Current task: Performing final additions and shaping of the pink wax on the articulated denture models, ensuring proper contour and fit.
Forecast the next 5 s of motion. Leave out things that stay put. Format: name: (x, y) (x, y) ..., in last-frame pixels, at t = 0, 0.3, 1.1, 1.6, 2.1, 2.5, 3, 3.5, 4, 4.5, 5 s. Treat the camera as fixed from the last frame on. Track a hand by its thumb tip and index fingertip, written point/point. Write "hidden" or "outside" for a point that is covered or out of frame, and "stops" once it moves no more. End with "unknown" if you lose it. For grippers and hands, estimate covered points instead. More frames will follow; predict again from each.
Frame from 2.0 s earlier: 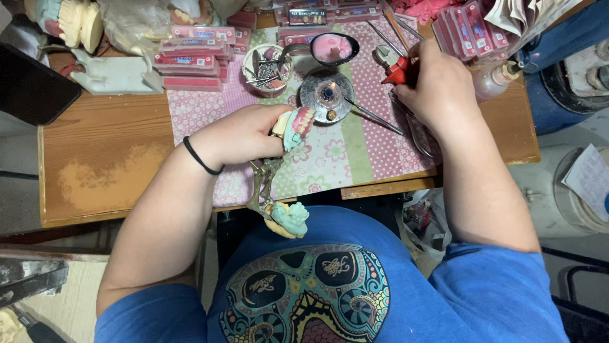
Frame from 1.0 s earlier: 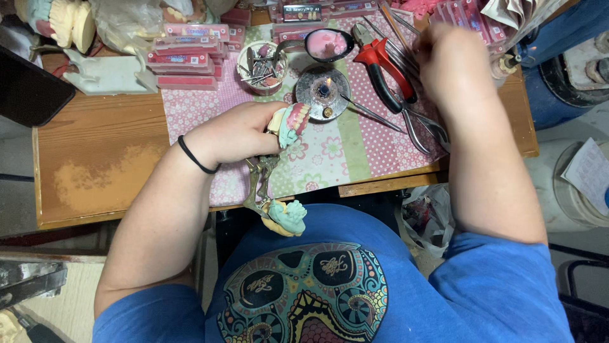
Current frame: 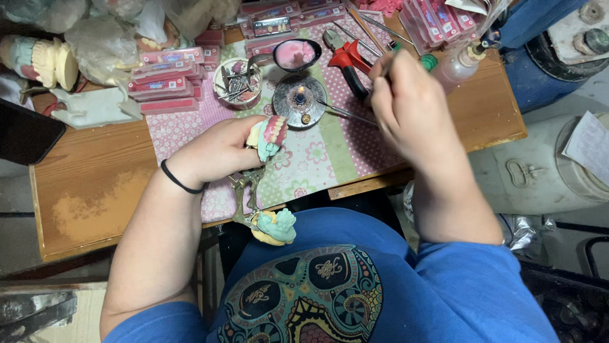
double-ended metal wax carver: hidden (389, 119) (351, 157) (349, 161) (348, 163) (352, 161) (348, 162) (349, 157) (353, 149) (358, 140) (391, 63)
right hand: (382, 81)/(380, 85) (334, 136)/(348, 120) (294, 158)/(310, 156) (293, 157)/(308, 158) (290, 159)/(305, 160) (293, 157)/(309, 159) (291, 160)/(304, 162) (290, 159)/(306, 160) (294, 157)/(309, 157) (295, 150)/(312, 148) (337, 76)/(357, 71)

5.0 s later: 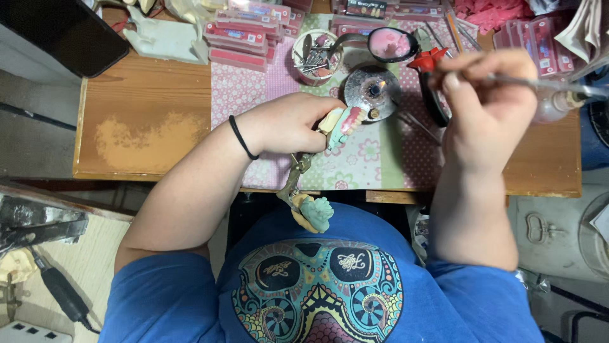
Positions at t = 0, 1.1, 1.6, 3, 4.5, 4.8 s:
articulator with denture models: (317, 167) (317, 167) (312, 163) (317, 138) (324, 137) (324, 138)
double-ended metal wax carver: (523, 81) (518, 28) (462, 105) (465, 164) (426, 150) (420, 156)
left hand: (318, 147)/(338, 130) (320, 148)/(337, 131) (315, 140)/(339, 122) (290, 117)/(319, 77) (319, 177)/(320, 111) (319, 178)/(321, 111)
right hand: (450, 77)/(479, 78) (459, 39)/(477, 32) (387, 130)/(410, 118) (404, 154)/(432, 155) (367, 144)/(386, 144) (365, 146)/(381, 147)

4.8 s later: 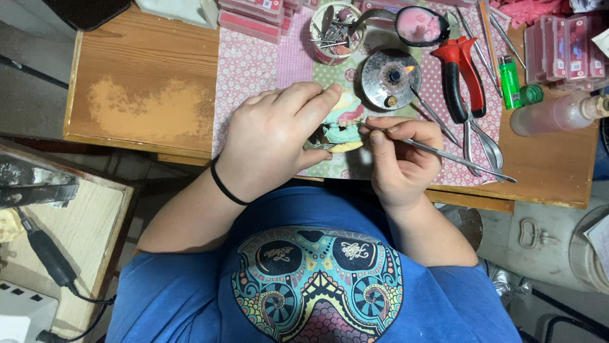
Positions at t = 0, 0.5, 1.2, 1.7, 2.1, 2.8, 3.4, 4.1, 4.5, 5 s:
double-ended metal wax carver: (438, 152) (433, 159) (431, 165) (439, 149) (431, 156) (428, 157) (445, 150) (439, 147) (417, 176) (417, 172)
right hand: (379, 136)/(397, 139) (375, 138)/(389, 142) (374, 139)/(385, 143) (374, 137)/(390, 140) (373, 135)/(390, 139) (369, 137)/(384, 141) (379, 134)/(396, 137) (374, 134)/(391, 137) (362, 143)/(371, 150) (361, 142)/(371, 149)

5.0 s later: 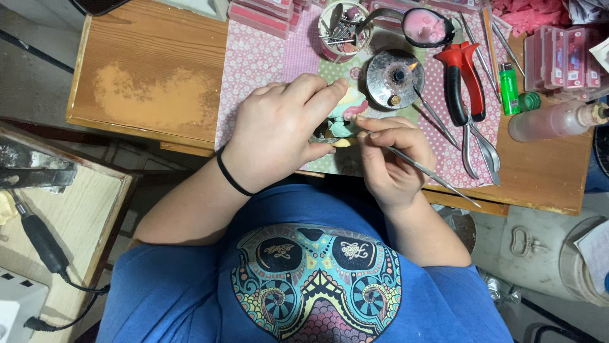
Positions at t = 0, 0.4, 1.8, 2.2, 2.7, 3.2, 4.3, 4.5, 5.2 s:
articulator with denture models: (340, 118) (340, 118) (343, 118) (330, 133) (324, 136) stops
double-ended metal wax carver: (420, 169) (419, 155) (574, 11) (458, 93) (417, 126) (418, 150) (423, 137) (425, 134) (429, 142)
left hand: (337, 154)/(344, 87) (336, 154)/(344, 88) (329, 152)/(342, 89) (310, 150)/(347, 105) (312, 152)/(345, 106) (313, 153)/(346, 107) (314, 153)/(346, 108) (316, 152)/(346, 107) (319, 154)/(346, 109)
right hand: (366, 138)/(376, 145) (368, 136)/(383, 141) (505, 20)/(543, 16) (391, 123)/(410, 110) (370, 133)/(389, 129) (363, 147)/(372, 147) (362, 139)/(370, 140) (362, 137)/(375, 138) (366, 137)/(382, 137)

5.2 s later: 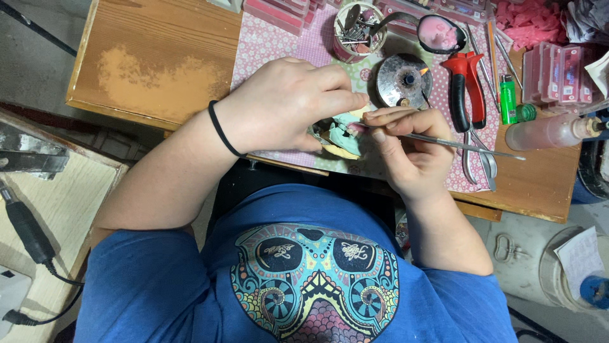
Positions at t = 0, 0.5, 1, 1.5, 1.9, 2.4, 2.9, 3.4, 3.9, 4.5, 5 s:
articulator with denture models: (337, 131) (339, 131) (340, 132) (340, 131) (340, 132) (344, 130) (343, 130) (340, 130) (344, 130) (355, 123) (355, 120)
double-ended metal wax carver: (442, 142) (442, 144) (442, 133) (444, 120) (437, 110) (558, 58) (556, 22) (426, 162) (463, 164) (424, 140) (427, 143)
left hand: (330, 150)/(362, 106) (321, 145)/(362, 104) (326, 148)/(363, 104) (335, 150)/(362, 105) (333, 148)/(361, 105) (327, 151)/(363, 104) (323, 147)/(362, 104) (321, 145)/(362, 103) (323, 148)/(361, 103) (338, 148)/(357, 109) (363, 149)/(359, 93)
right hand: (380, 135)/(396, 135) (388, 139)/(405, 138) (384, 134)/(400, 134) (379, 130)/(395, 128) (377, 127)/(394, 121) (490, 52)/(521, 56) (494, 29)/(498, 43) (377, 151)/(402, 150) (421, 143)/(436, 143) (423, 148)/(430, 147) (537, 137)/(584, 129)

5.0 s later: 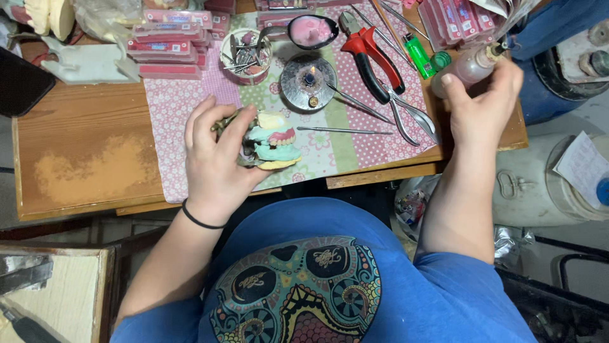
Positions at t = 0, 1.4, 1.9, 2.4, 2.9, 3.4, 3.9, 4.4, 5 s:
articulator with denture models: (262, 140) (251, 143) (250, 143) (247, 142) (247, 142) (257, 146) (262, 145) stops
double-ended metal wax carver: (344, 131) (344, 131) (344, 131) (344, 131) (344, 131) (344, 131) (344, 137) (349, 156) (351, 156)
plastic alcohol torch bottle: (466, 71) (308, 159) (314, 156) (316, 154) (459, 79) (452, 81) stops
left hand: (285, 161)/(252, 116) (273, 171)/(252, 108) (270, 183)/(245, 108) (266, 184)/(240, 106) (265, 184)/(238, 105) (277, 177)/(245, 115) (286, 166)/(251, 116) (279, 162)/(252, 119) (284, 158)/(254, 117)
right hand: (449, 84)/(486, 60) (301, 189)/(311, 135) (307, 185)/(316, 136) (307, 185)/(317, 136) (441, 90)/(478, 67) (403, 122)/(411, 125) (381, 154)/(369, 129) (316, 157)/(326, 153) (313, 152)/(326, 150)

